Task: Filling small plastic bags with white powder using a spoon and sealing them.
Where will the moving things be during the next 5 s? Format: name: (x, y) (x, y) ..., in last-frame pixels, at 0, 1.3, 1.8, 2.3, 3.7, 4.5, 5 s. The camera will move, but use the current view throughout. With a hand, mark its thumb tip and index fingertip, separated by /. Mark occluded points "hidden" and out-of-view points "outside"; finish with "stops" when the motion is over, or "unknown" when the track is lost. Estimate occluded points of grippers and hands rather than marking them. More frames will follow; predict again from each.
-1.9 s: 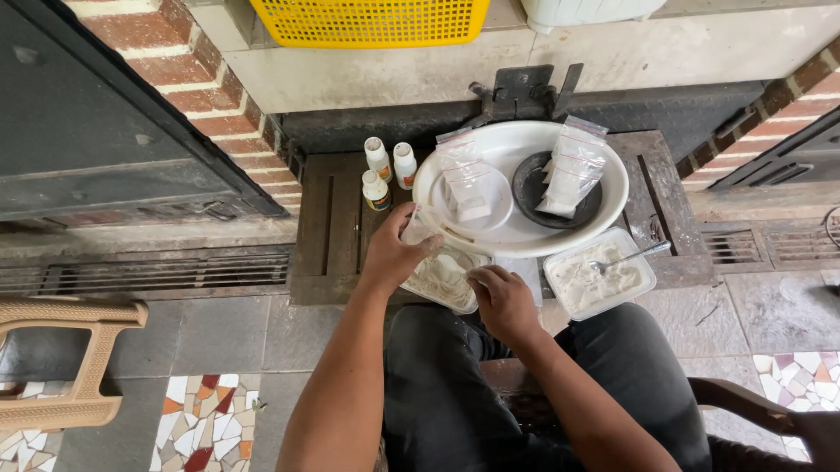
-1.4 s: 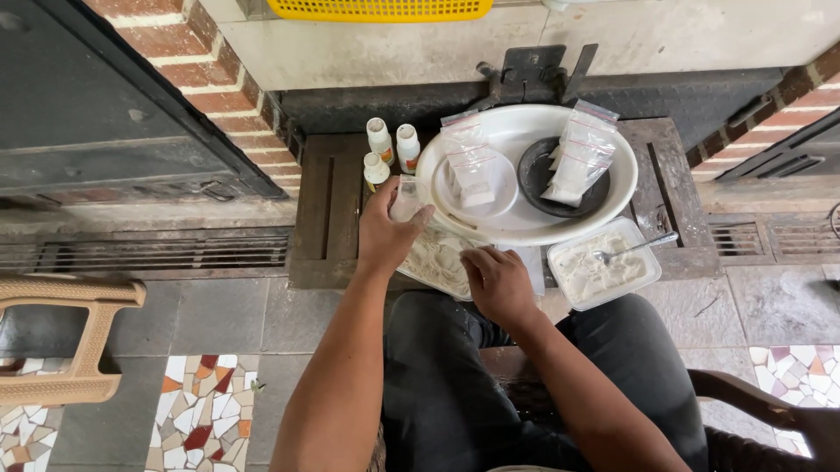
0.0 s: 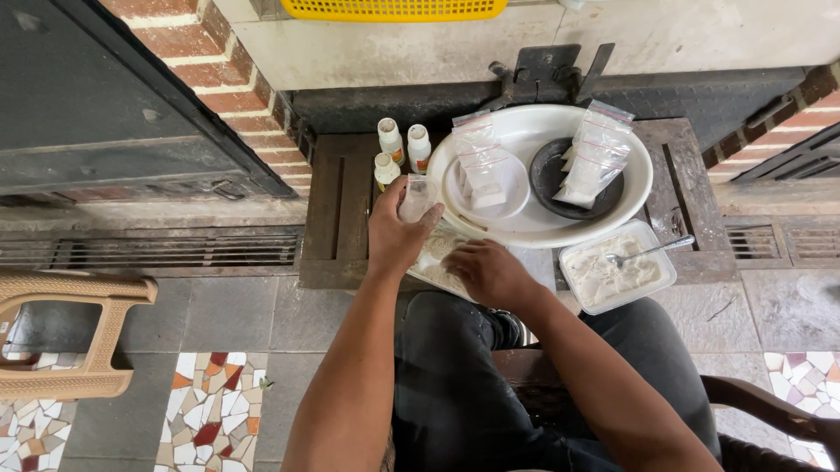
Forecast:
right hand: (448, 269)/(444, 270) (488, 282)/(492, 277) (484, 280)/(490, 272) (481, 275)/(483, 271) (474, 269)/(475, 272) (481, 257)/(485, 262) (482, 254)/(485, 255)

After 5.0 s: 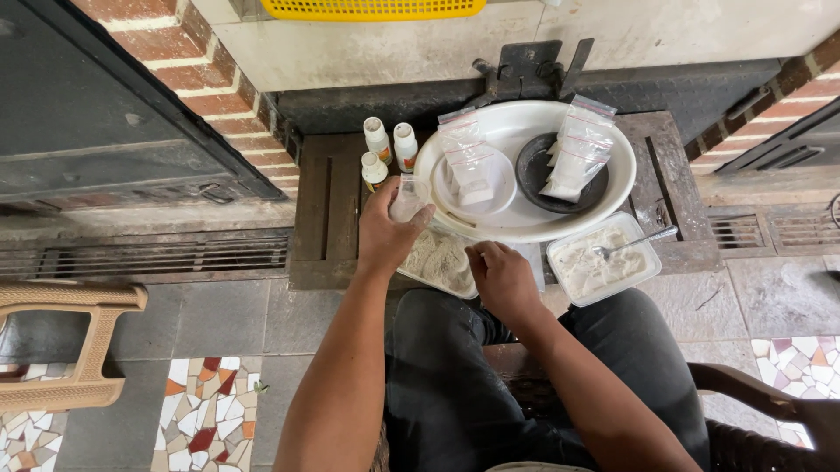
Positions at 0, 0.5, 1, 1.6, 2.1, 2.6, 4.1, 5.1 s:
white plastic spoon: (465, 269) (465, 261) (468, 246) (468, 247) (467, 246) (484, 247) (480, 251) (470, 253)
right hand: (469, 250)/(473, 251) (468, 245)/(470, 246) (477, 243)/(478, 243) (481, 242)/(479, 245) (479, 241)/(478, 243) (500, 238)/(496, 245) (501, 251)/(494, 256) (483, 254)/(477, 251)

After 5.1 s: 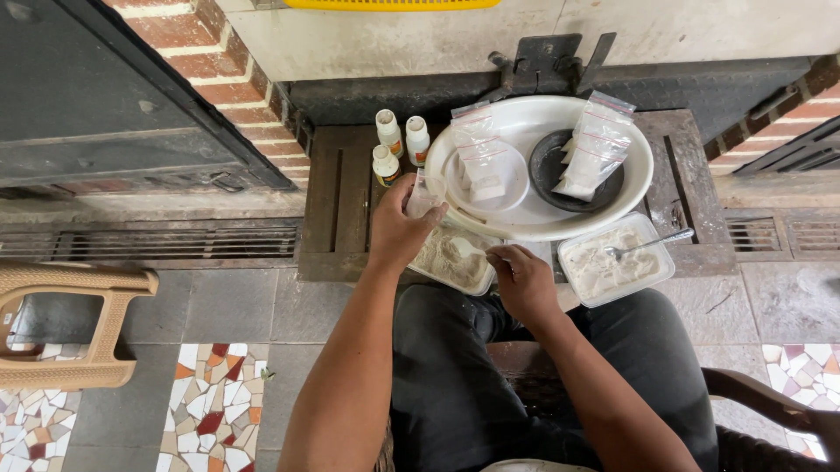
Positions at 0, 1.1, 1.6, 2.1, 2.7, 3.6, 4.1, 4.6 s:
small clear zip bag: (421, 195) (428, 201) (435, 204) stops
white plastic spoon: (480, 250) (513, 210) (490, 194) (489, 217) (472, 254) (472, 249) (473, 249) (479, 248)
left hand: (449, 203)/(428, 176) (448, 214)/(424, 180) stops
right hand: (493, 252)/(488, 248) (560, 202)/(545, 208) (515, 183)/(509, 190) (511, 217)/(503, 215) (487, 257)/(482, 255) (481, 251)/(477, 248) (483, 249)/(480, 247) (490, 248)/(487, 246)

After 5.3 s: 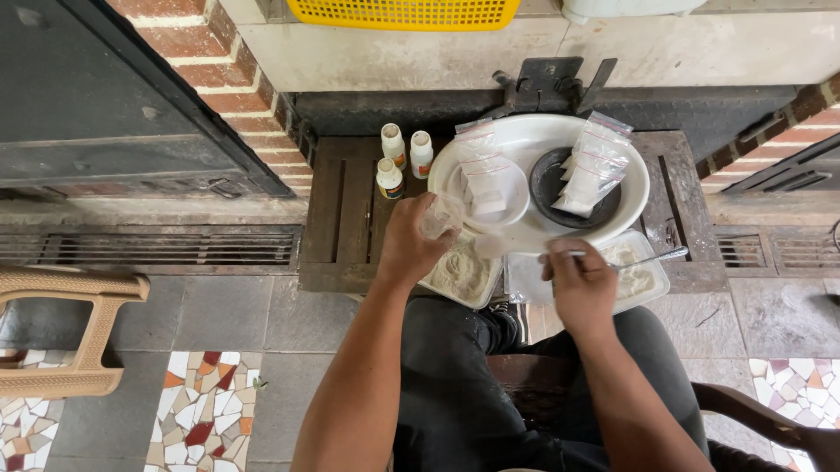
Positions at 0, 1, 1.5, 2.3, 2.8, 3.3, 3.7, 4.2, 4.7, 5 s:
white plastic spoon: (522, 252) (488, 263) (484, 265) (485, 265) (488, 264) (485, 269) (490, 264) (487, 264) (482, 269) (482, 270)
right hand: (560, 245)/(546, 247) (502, 270)/(497, 269) (499, 267)/(496, 262) (496, 267)/(491, 264) (500, 267)/(496, 263) (495, 269)/(491, 267) (502, 267)/(499, 264) (499, 265)/(495, 263) stops

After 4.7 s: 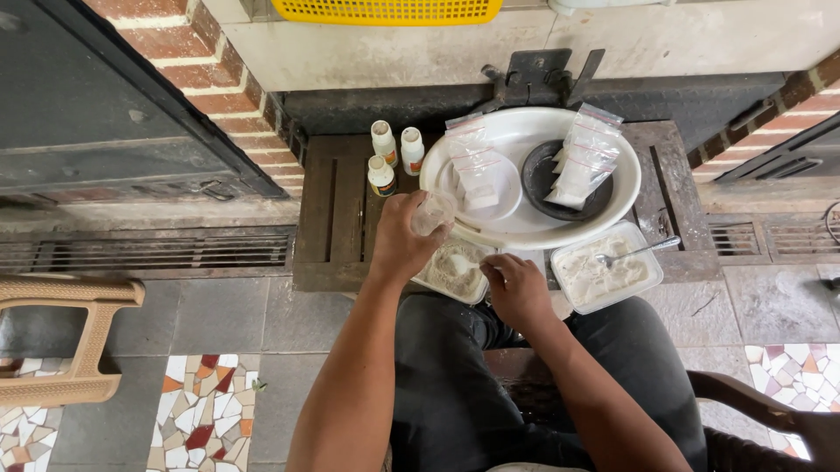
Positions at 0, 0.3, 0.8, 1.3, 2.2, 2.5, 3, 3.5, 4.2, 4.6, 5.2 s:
white plastic spoon: (475, 265) (474, 265) (475, 265) (477, 262) (512, 250) (518, 218) (476, 213) (508, 246) (480, 256) stops
right hand: (485, 262)/(483, 260) (489, 262)/(484, 258) (486, 262)/(483, 258) (490, 259)/(487, 255) (536, 245)/(529, 245) (566, 209)/(553, 214) (493, 208)/(489, 206) (543, 243)/(532, 246) (492, 255)/(488, 250) (483, 257)/(482, 253) (490, 254)/(485, 251)

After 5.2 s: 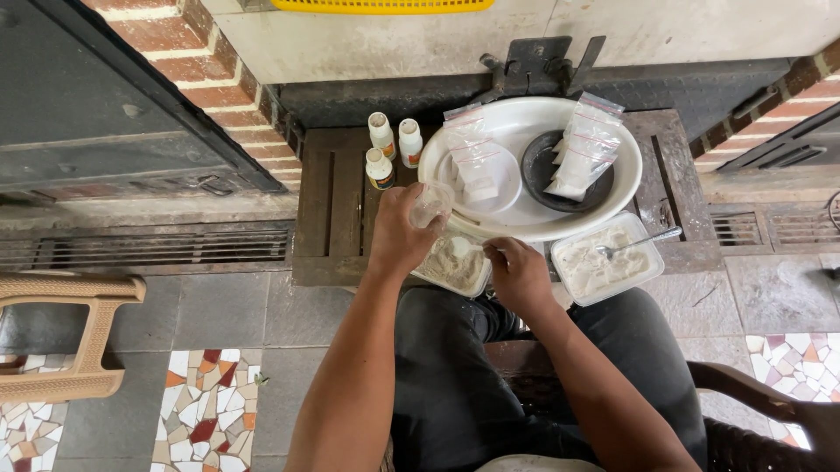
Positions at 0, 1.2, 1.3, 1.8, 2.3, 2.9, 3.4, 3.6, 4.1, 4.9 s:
white plastic spoon: (476, 246) (494, 245) (502, 240) (496, 190) (478, 215) (467, 264) (485, 255) stops
right hand: (491, 246)/(486, 243) (521, 240)/(512, 243) (535, 234)/(524, 236) (533, 181)/(522, 189) (502, 219)/(498, 219) (485, 260)/(482, 258) (499, 257)/(496, 255) stops

